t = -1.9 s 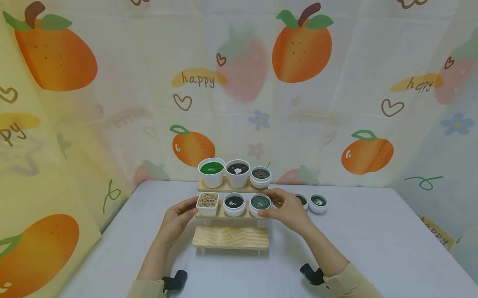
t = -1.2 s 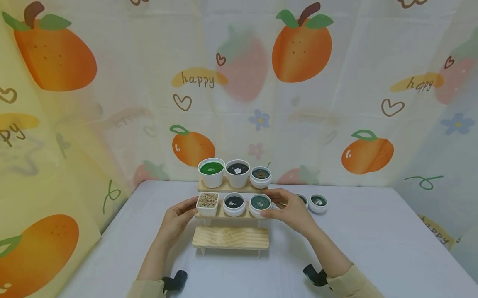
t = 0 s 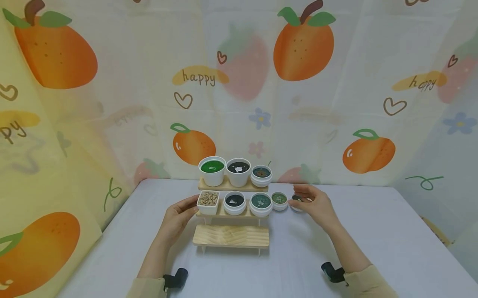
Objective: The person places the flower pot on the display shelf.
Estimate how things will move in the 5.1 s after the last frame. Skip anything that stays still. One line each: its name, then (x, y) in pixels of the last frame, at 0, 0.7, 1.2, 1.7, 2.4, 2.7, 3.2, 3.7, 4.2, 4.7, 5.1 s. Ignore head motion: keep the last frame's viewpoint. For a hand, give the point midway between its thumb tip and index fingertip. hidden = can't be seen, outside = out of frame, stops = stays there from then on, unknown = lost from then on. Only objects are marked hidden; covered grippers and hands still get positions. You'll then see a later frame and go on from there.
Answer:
round white pot with dark green filling: (318, 203) (318, 203) (318, 203) (318, 203) (318, 203) (319, 202) (319, 202) (319, 202) (321, 199) (321, 194) (319, 191)
right hand: (287, 193) (305, 189) (312, 188) (315, 189) (315, 195) (315, 197) (314, 200) (313, 200) (316, 197) (316, 192) (314, 188)

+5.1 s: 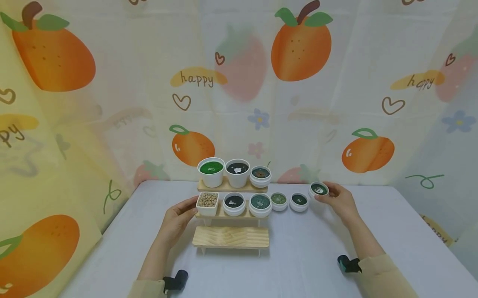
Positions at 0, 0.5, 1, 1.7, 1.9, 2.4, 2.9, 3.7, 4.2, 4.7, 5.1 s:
round white pot with dark green filling: (318, 191) (309, 188) (297, 187) (271, 197) (265, 199) (250, 209) (223, 229) (211, 235) stops
right hand: (313, 188) (305, 184) (294, 186) (267, 195) (261, 197) (246, 207) (219, 226) (206, 233) stops

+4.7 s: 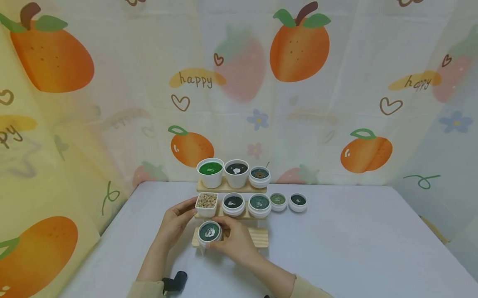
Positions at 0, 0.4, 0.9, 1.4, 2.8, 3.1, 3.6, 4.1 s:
right hand: (205, 231) (205, 231) (206, 231) (211, 232) (263, 199) (276, 189) (285, 186) (291, 187)

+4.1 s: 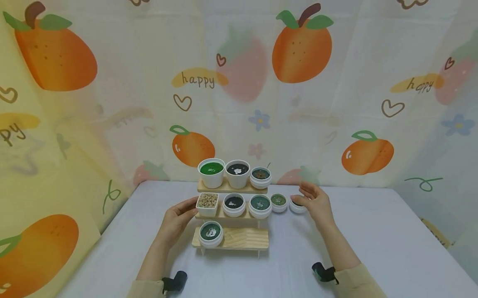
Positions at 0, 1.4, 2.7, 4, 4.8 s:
round white pot with dark green filling: (298, 204) (298, 204) (299, 204) (301, 192) (293, 185)
right hand: (292, 188) (295, 199) (295, 203) (296, 191) (290, 183)

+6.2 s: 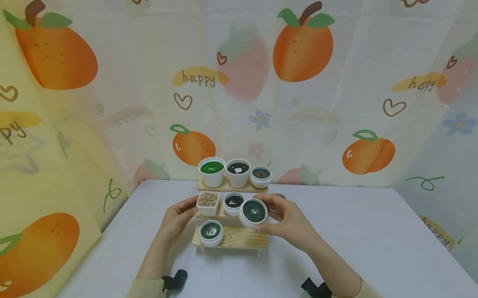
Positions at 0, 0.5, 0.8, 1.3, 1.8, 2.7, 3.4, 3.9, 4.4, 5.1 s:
round white pot with dark green filling: (253, 213) (241, 227) (239, 231) (236, 233) stops
right hand: (249, 212) (238, 225) (235, 229) (232, 233) (232, 234) (233, 233) (235, 233) (246, 235) (259, 233) (276, 209)

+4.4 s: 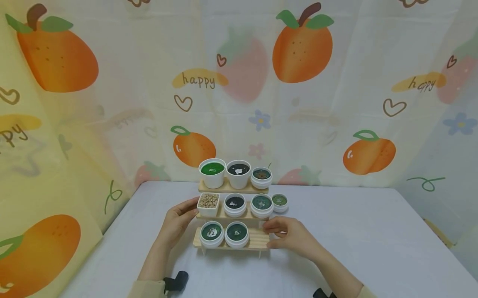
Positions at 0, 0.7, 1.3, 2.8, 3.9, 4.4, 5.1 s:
right hand: (260, 234) (276, 210) (279, 198) (276, 202) (276, 203) (277, 201) (278, 200)

